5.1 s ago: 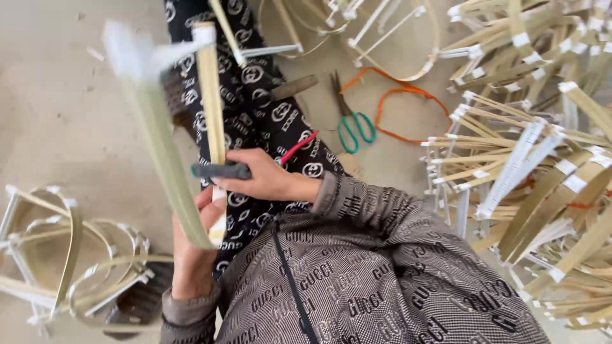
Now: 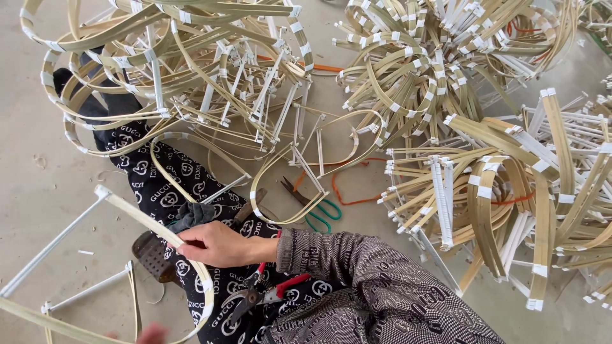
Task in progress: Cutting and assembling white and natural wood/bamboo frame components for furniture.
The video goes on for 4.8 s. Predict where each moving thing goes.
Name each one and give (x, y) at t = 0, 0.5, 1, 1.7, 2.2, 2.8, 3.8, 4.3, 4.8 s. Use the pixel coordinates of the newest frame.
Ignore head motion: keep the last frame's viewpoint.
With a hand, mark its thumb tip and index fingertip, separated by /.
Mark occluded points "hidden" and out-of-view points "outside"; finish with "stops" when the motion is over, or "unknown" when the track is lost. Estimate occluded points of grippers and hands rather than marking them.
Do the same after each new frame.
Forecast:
U-shaped bamboo frame with white crossbars: (105, 272) (115, 282) (139, 271) (78, 326) outside outside outside outside outside
red-handled pruning shears: (260, 292) (260, 292) (260, 292) (260, 292) (260, 292) (247, 291) (232, 243) (236, 245) (241, 255)
right hand: (181, 251)/(172, 247) (183, 271)/(174, 258) (190, 259)/(181, 251) (193, 310)/(182, 288) (263, 315)/(236, 295) (302, 289)/(253, 262) (256, 247)/(235, 216) (257, 256)/(236, 226) (271, 273)/(241, 235)

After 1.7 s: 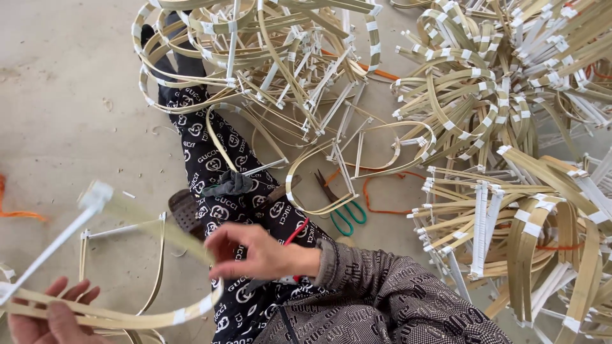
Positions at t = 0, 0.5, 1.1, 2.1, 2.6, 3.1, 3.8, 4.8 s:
U-shaped bamboo frame with white crossbars: (110, 263) (156, 327) (231, 329) outside outside (243, 333) (250, 319) (217, 289)
red-handled pruning shears: (287, 253) (287, 253) (266, 273) (269, 222) (269, 227) (267, 238) (282, 272) (282, 272)
left hand: (61, 300)/(36, 290) (167, 279)/(170, 262) (213, 254)/(215, 231) (248, 269)/(250, 249) (249, 268)/(252, 252) (235, 266)/(236, 248) (241, 253)/(245, 236) (198, 249)/(208, 234)
right hand: (216, 277)/(209, 254) (272, 302)/(250, 276) (310, 288)/(271, 250) (283, 234)/(271, 200) (281, 243)/(268, 210) (288, 264)/(269, 219) (237, 243)/(238, 228) (279, 259)/(265, 236)

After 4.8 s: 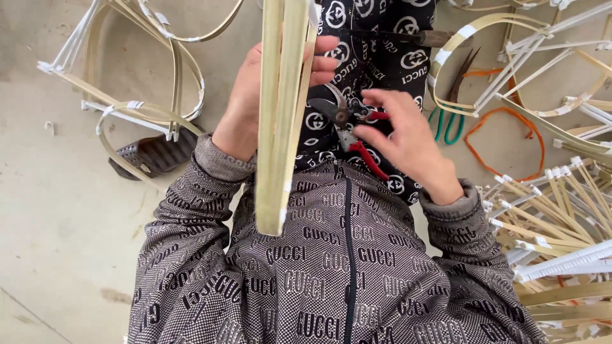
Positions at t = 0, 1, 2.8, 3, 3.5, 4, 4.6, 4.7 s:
U-shaped bamboo frame with white crossbars: (284, 110) (337, 171) (344, 101) (402, 97) (308, 123) (402, 121) (416, 138) (416, 139)
grey cloth with green edge: hidden hidden hidden (413, 9) (311, 65) (295, 62) (295, 163) (308, 103)
red-handled pruning shears: (352, 126) (385, 71) (330, 126) stops
left hand: (297, 42)/(318, 31) (328, 163)/(362, 129) (279, 23)/outside (293, 35)/outside (315, 25)/(332, 1) (302, 14)/(347, 11) (300, 21)/(350, 13) (308, 26)/(361, 19)
right hand: (358, 132)/(366, 93) (353, 109)/(351, 69) outside (415, 3)/outside (332, 63)/(336, 45) (314, 79)/(326, 44) (328, 172)/(325, 158) (334, 107)/(336, 96)

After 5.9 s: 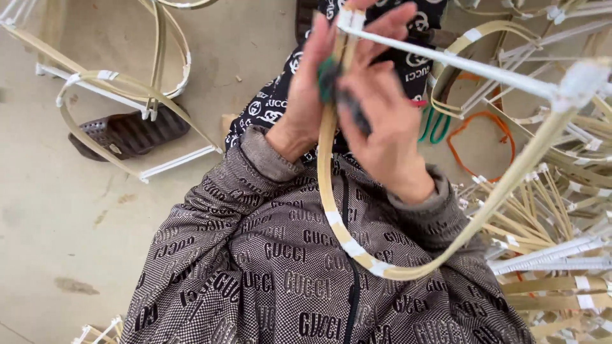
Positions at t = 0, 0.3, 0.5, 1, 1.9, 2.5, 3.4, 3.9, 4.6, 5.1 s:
U-shaped bamboo frame with white crossbars: (435, 148) (441, 159) (440, 156) (440, 158) (441, 162) (438, 161) (395, 96) (480, 147) (486, 135) (476, 112)
grey cloth with green edge: (342, 94) (363, 65) (346, 74) (343, 75) (364, 142) (338, 178) (386, 61) (393, 57) (392, 49) (387, 39)
left hand: (321, 22)/(371, 11) (335, 34)/(392, 22) (331, 36)/outside (326, 39)/(372, 2) (356, 14)/(358, 69) (347, 4)/(345, 82) (313, 243)/(319, 247) (357, 74)/outside (361, 91)/(366, 44) (357, 91)/(369, 48)
right hand: (344, 107)/(346, 87) (361, 70)/(366, 47) (347, 89)/(350, 56) (351, 89)/(350, 64) (368, 146)/(361, 128) (342, 185)/(332, 173) (391, 91)/(391, 73) (374, 62)/(378, 43) (368, 60)/(382, 36) (365, 46)/(373, 32)

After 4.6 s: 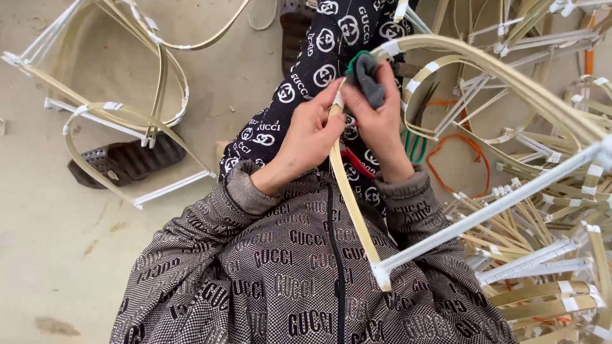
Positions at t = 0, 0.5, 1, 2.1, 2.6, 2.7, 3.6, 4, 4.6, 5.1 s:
U-shaped bamboo frame with white crossbars: (454, 148) (445, 129) (382, 117) (319, 71) (401, 107) (367, 90) (365, 96) (327, 92) (324, 92) (348, 100)
grey cloth with green edge: (365, 78) (362, 71) (373, 68) (402, 72) (353, 83) (380, 41) (348, 83) (403, 56) (377, 80) (427, 57)
left hand: (343, 115)/(345, 76) (339, 115)/(347, 79) (333, 126)/(345, 96) (330, 119)/(335, 98) (334, 121)/(343, 113) (334, 122)/(344, 115) (332, 123)/(342, 107) (338, 124)/(340, 136) (339, 123)/(332, 139) (338, 135)/(349, 126)
right hand: (346, 88)/(356, 69) (344, 77)/(349, 66) (359, 77)/(375, 51) (381, 77)/(384, 53) (339, 88)/(346, 65) (363, 70)/(368, 59) (338, 99)/(339, 81) (390, 44)/(395, 48) (365, 86)/(362, 76) (404, 50)/(407, 48)

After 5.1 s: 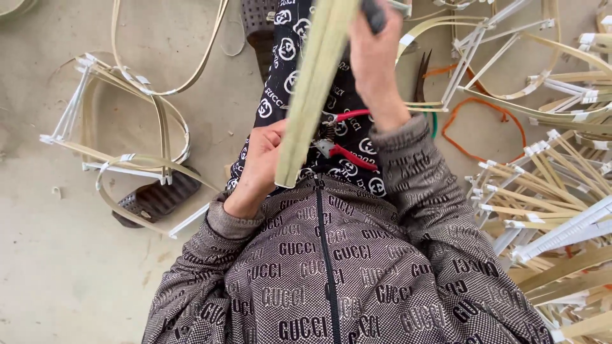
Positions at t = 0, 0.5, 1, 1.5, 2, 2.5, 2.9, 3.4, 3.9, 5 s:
U-shaped bamboo frame with white crossbars: (314, 86) (317, 87) (346, 74) outside hidden hidden hidden hidden hidden hidden
U-shaped bamboo frame with white crossbars: (166, 38) (166, 38) (166, 38) (164, 63) (182, 80) (226, 79) (256, 57) (282, 64) (204, 124) (195, 160)
grey cloth with green edge: (373, 13) (349, 56) (331, 58) (424, 70) (310, 52) (321, 54) (361, 81) (357, 145) (285, 207) (297, 70)
left hand: (303, 126)/(314, 113) (297, 138)/(309, 125) (288, 134)/(300, 119) (190, 83)/(179, 65) (163, 142)/(178, 120) (207, 169)/(228, 153) (157, 107)/(134, 73) (206, 106)/(179, 47) (151, 58)/(140, 26) (192, 104)/(196, 76)
right hand: (345, 16)/(350, 12) (315, 57)/(309, 48) (321, 72)/(321, 62) (428, 48)/(424, 36) (298, 56)/(285, 30) (305, 60)/(300, 44) (332, 84)/(340, 54) (320, 141)/(341, 107) (292, 209)/(263, 191) (301, 92)/(285, 39)

